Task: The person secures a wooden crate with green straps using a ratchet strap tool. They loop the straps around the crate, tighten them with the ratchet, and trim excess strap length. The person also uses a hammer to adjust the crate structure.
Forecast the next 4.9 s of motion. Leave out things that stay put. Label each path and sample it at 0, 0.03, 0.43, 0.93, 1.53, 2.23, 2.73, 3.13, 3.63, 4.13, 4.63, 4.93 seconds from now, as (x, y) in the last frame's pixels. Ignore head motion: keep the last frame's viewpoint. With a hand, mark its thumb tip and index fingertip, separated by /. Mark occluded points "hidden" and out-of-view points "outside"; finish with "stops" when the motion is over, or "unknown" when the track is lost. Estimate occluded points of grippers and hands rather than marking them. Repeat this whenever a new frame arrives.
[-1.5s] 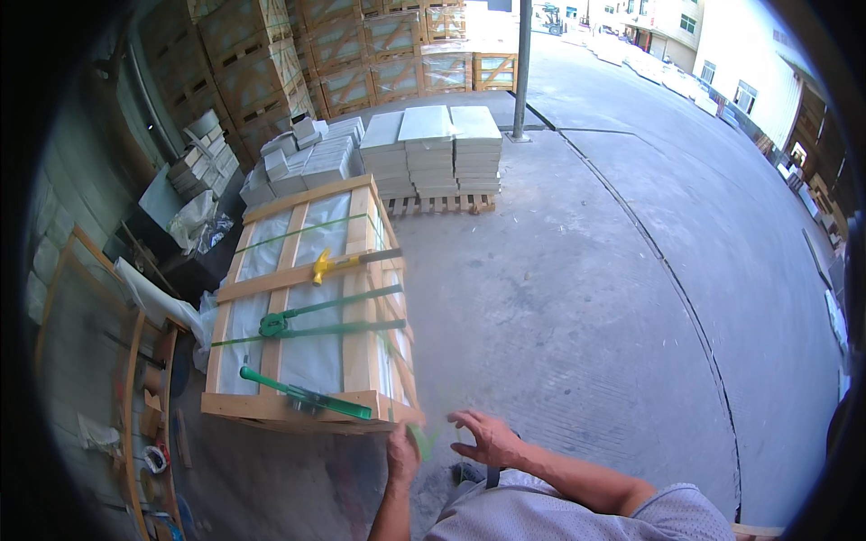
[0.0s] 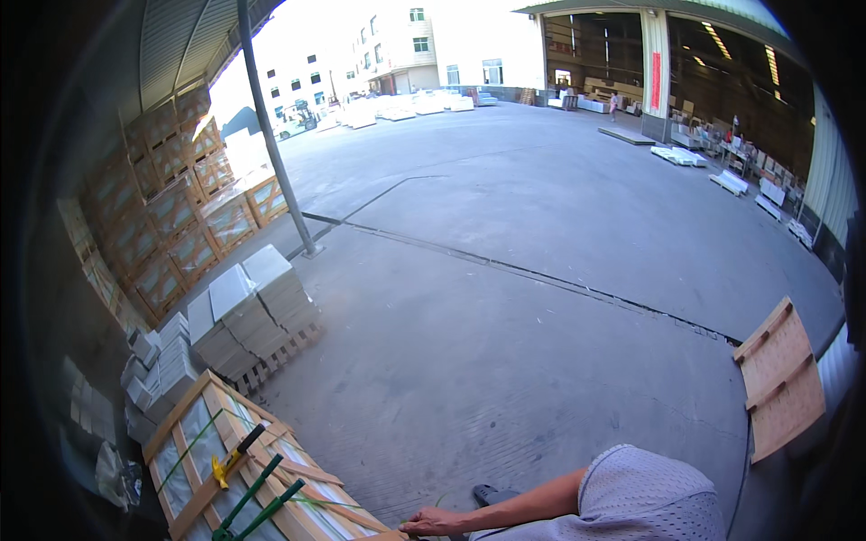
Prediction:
long green plastic strap: (406, 522) (404, 520) (412, 511) (405, 513) (416, 525) (386, 509) (400, 512) (401, 500) (410, 504) (415, 484) (379, 474) (378, 438)
left hand: (412, 537)/outside (412, 536)/outside (417, 531)/(429, 533) (412, 539)/outside (416, 528)/(429, 539) (402, 531)/(416, 534) (416, 529)/(430, 536) (427, 535)/(439, 538) outside outside outside (401, 511)/(417, 523)
right hand: (400, 524)/(410, 531) (399, 523)/(408, 529) (402, 516)/(415, 529) (390, 481)/(402, 493) (384, 506)/(400, 501) (409, 505)/(412, 510) (405, 518)/(407, 514) (400, 514)/(402, 520) (400, 488)/(396, 492) (401, 446)/(399, 461) (367, 446)/(368, 456) (371, 423)/(373, 426)

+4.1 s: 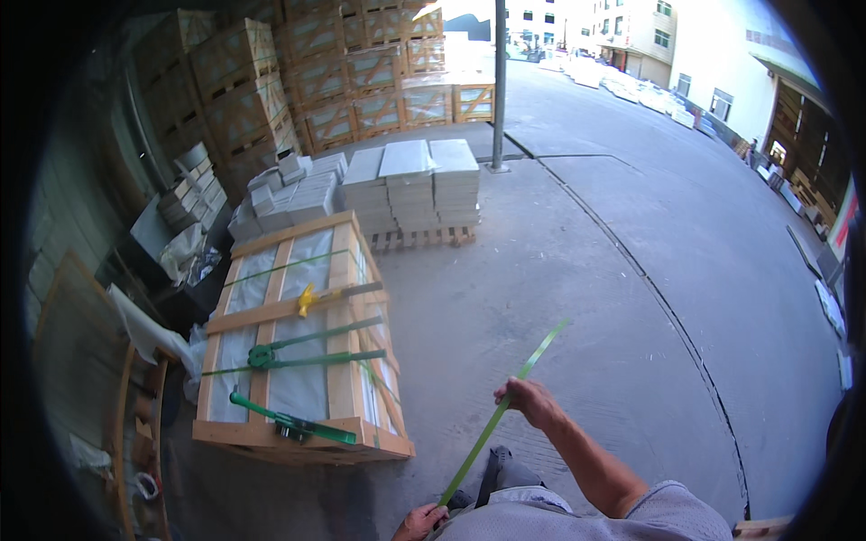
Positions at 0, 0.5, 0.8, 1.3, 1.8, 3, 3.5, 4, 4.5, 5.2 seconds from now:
long green plastic strap: (492, 422) (467, 392) (486, 361) (463, 323) (453, 290) (410, 272) (419, 281) (410, 260) (410, 255) (425, 260)
left hand: (444, 508)/(446, 517) (440, 473)/(444, 486) (457, 436)/(461, 455) (443, 403)/(447, 418) (432, 346)/(438, 367) (417, 277)/(417, 286) (425, 357)/(426, 368) (415, 274)/(415, 283) (420, 290)/(422, 300) (429, 378)/(430, 389)
right hand: (512, 381)/(498, 393) (479, 362)/(471, 371) (487, 344)/(485, 347) (469, 294)/(463, 301) (460, 264)/(458, 267) (394, 246)/(400, 250) (413, 201)/(409, 202) (395, 230)/(396, 237) (408, 226)/(411, 230) (411, 207)/(416, 212)

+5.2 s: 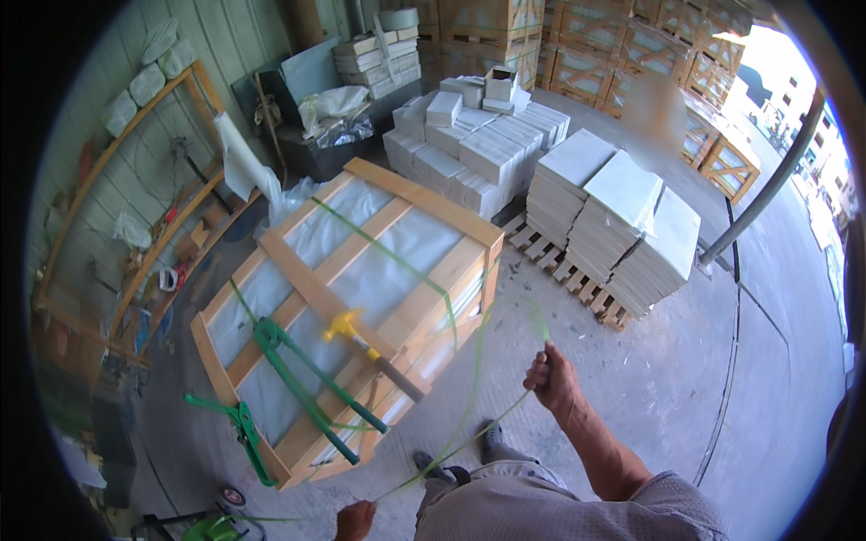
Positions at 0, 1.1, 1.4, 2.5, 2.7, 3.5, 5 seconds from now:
long green plastic strap: (494, 422) (544, 363) (541, 340) (622, 413) (553, 362) (492, 404) (447, 419)
left hand: (375, 506)/(368, 512) (432, 464)/(435, 454) (509, 406)/(504, 409) (484, 433)/(483, 415) (494, 421)/(489, 395) (412, 520)/(408, 523) (447, 527)/(453, 529)
right hand: (550, 342)/(546, 360) (605, 289)/(593, 297) (543, 347)/(536, 358) (686, 277)/(678, 274) (570, 383)/(569, 386) (529, 413)/(539, 413) (486, 437)/(496, 432)

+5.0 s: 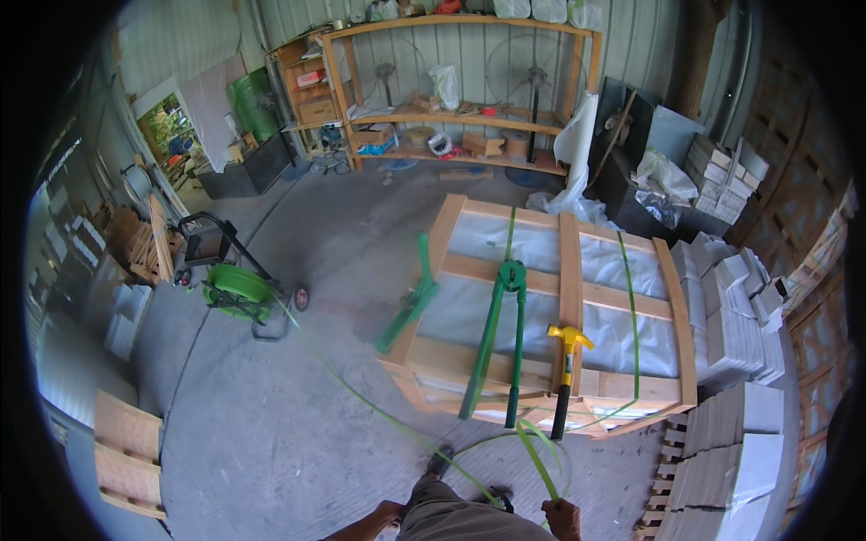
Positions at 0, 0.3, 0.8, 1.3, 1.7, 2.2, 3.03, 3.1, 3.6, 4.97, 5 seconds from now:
long green plastic strap: (540, 467) (500, 484) (481, 454) (462, 383) (442, 399) (543, 497) (713, 249) (702, 265) (602, 268) (448, 328) (435, 326)
left hand: (406, 508)/(405, 513) (462, 486)/(461, 470) (366, 396)/(359, 404) (284, 310)/(280, 316) (248, 268)/(246, 272) (299, 256)/(292, 261) (603, 235)/(599, 242) (605, 249)/(602, 256) (587, 288)/(577, 290) (389, 367)/(382, 364) (376, 367)/(370, 364)
right hand: (543, 505)/(547, 508) (524, 509)/(531, 510) (584, 495)/(584, 492) (674, 487)/(660, 502) (718, 492)/(705, 508) outside (703, 393)/(696, 406) (701, 391)/(695, 404) (637, 442)/(632, 446) (516, 497)/(512, 494) (515, 497)/(512, 494)

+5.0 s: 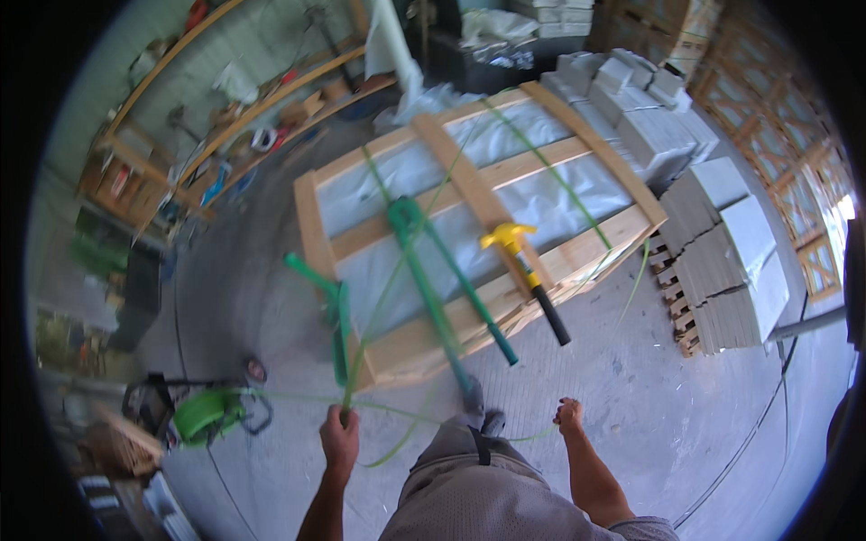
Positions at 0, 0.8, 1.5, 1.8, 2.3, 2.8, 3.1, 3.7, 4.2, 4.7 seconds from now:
long green plastic strap: (372, 318) (210, 209) (312, 328) (353, 387) (556, 401) (441, 463) (417, 479) (543, 366) (527, 381) (482, 415)
left hand: (355, 410)/(347, 411) (152, 333)/(160, 341) (267, 263)/(266, 266) (311, 352)/(311, 354) (329, 369)/(331, 370) (323, 350)/(326, 350) (309, 337)/(311, 337) (359, 405)/(357, 405) (386, 389)/(384, 390) (408, 391)/(406, 392)
right hand: (563, 400)/(559, 399) (552, 396)/(550, 401) (533, 410)/(532, 413) (543, 389)/(541, 393) (527, 418)/(521, 423) (496, 420)/(487, 426) (465, 439)/(466, 442) (518, 384)/(516, 388) (504, 395)/(504, 399) (509, 378)/(506, 387)

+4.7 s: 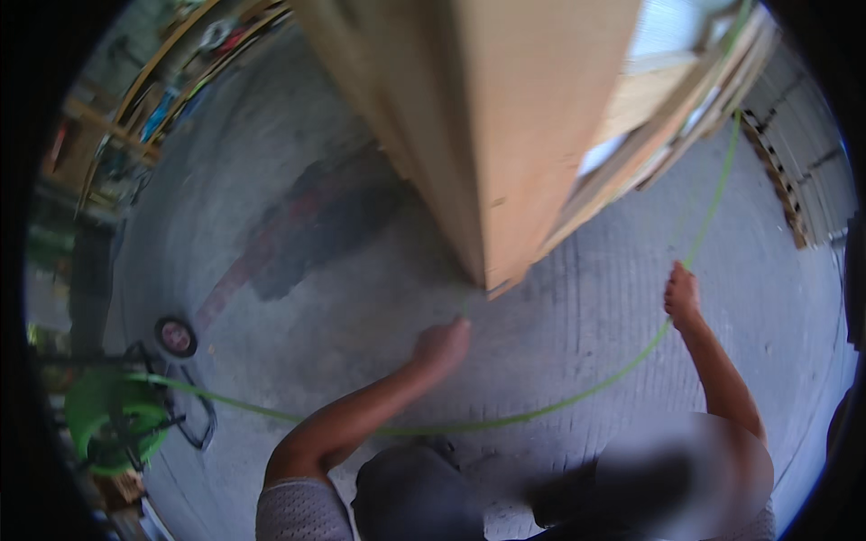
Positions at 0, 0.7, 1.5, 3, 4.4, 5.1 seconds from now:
long green plastic strap: (649, 349) (655, 374) (642, 354) (610, 297) (590, 280) (599, 253)
left hand: (462, 327)/(454, 331) (450, 306)/(446, 312) (515, 298)/(527, 307) (498, 265)/(517, 276) (552, 275)/(525, 279) (548, 279)/(530, 280)
right hand: (673, 261)/(672, 281) (679, 289)/(673, 304) (648, 293)/(645, 312) (615, 236)/(606, 246) (487, 331)/(486, 340) (714, 252)/(670, 234)

